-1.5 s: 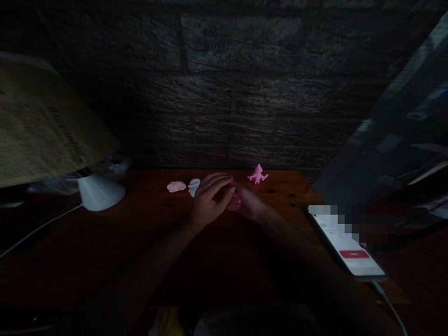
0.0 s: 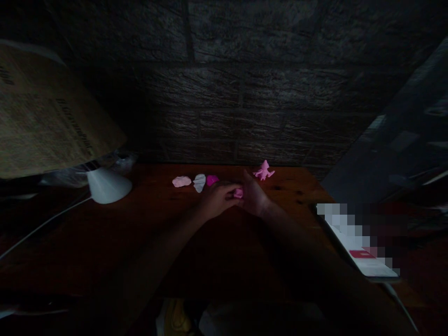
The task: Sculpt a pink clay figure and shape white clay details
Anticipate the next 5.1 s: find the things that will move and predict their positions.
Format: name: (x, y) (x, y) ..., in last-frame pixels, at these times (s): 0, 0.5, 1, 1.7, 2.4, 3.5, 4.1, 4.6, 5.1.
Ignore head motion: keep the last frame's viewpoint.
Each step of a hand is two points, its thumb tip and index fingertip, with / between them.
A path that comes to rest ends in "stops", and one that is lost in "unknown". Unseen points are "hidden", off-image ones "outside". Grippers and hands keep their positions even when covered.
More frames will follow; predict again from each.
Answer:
pink clay piece: (239, 193) (239, 193) (240, 192) (241, 188) (230, 179) (231, 177) (228, 178) (232, 174) (233, 176)
left hand: (242, 201)/(247, 192) (237, 191)/(244, 193) (243, 197)/(246, 192) (245, 195)/(245, 181) (230, 176)/(232, 171) (229, 170)/(234, 176) (230, 175)/(232, 177) (230, 173)/(231, 171) (232, 176)/(230, 176)
right hand: (240, 170)/(221, 176) (233, 173)/(224, 182) (232, 168)/(235, 188) unknown

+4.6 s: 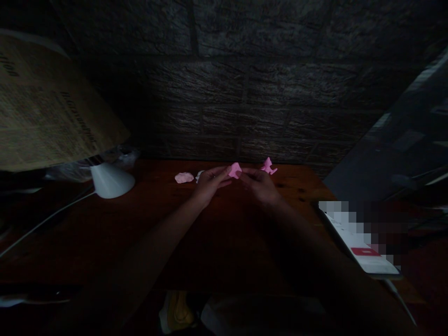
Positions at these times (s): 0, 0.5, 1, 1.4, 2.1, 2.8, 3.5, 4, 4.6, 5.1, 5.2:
pink clay piece: (234, 171) (235, 173) (231, 175) (233, 174) (233, 174) (230, 181) (230, 172) (232, 173) (231, 169) stops
left hand: (232, 169)/(233, 168) (234, 172)/(233, 173) (233, 170)/(233, 173) (235, 171)/(234, 176) (234, 168)/(235, 174) (233, 170)/(235, 172) (235, 174)/(234, 179) (232, 169)/(233, 172) stops
right hand: (234, 173)/(231, 175) (235, 171)/(233, 176) (226, 179)/(227, 182) (226, 180)/(228, 186) (232, 174)/(231, 183) (232, 173)/(232, 187) (231, 175)/(231, 181) (231, 176)/(231, 175) stops

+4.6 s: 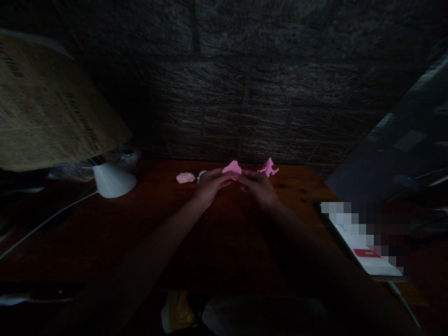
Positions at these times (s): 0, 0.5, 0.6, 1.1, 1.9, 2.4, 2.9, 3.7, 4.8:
left hand: (233, 173)/(232, 170) (234, 172)/(231, 169) (234, 174)/(232, 170) (239, 179)/(237, 177) (240, 178)/(239, 177) (239, 178)/(237, 174) (233, 172)/(230, 170) (238, 176)/(235, 173) (238, 177)/(237, 179)
right hand: (233, 176)/(233, 175) (231, 179)/(232, 176) (233, 177)/(233, 175) (237, 171)/(235, 176) (239, 167)/(238, 176) (240, 168)/(245, 177) (234, 172)/(235, 180) (240, 168)/(243, 179) (236, 173)/(237, 176)

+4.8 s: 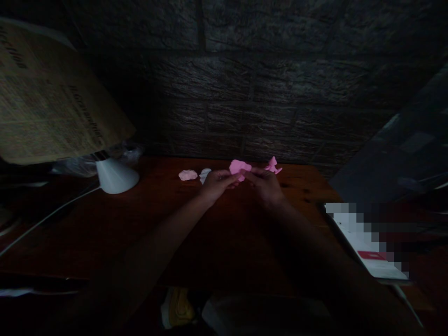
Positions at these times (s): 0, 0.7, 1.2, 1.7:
pink clay piece: (239, 169) (244, 173) (241, 171) (251, 198)
left hand: (240, 175)/(240, 177) (242, 175)/(240, 177) (239, 175)/(242, 174) (260, 223)/(256, 194)
right hand: (239, 171)/(240, 174) (242, 168)/(241, 173) (252, 158)/(248, 165) (271, 152)/(254, 167)

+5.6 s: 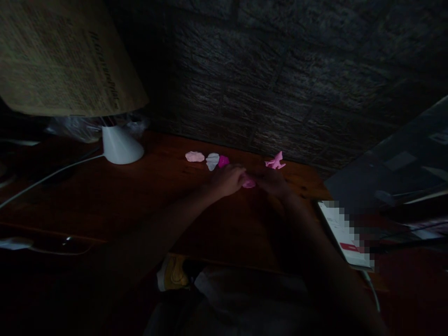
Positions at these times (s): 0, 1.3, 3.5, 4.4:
left hand: (246, 177)/(246, 179) (240, 171)/(244, 172) (242, 178)/(245, 181) (245, 186)/(249, 178)
right hand: (247, 177)/(255, 185) (253, 154)/(257, 175) unknown

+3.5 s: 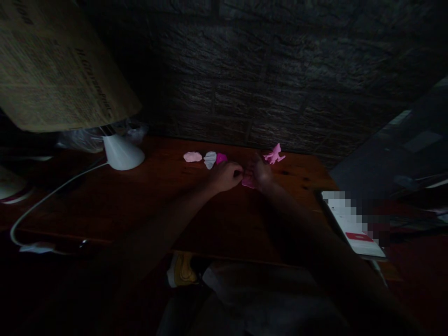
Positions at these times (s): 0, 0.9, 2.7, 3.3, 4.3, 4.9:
pink clay piece: (249, 182) (254, 182) (252, 175) stops
pink clay figure: (275, 155) (275, 155) (274, 154) (275, 153) (253, 161) (253, 160)
left hand: (241, 175)/(245, 177) (245, 182)/(248, 173) (254, 190)/(257, 182) (248, 180)/(249, 181) (247, 182)/(246, 184) (247, 182)/(245, 183)

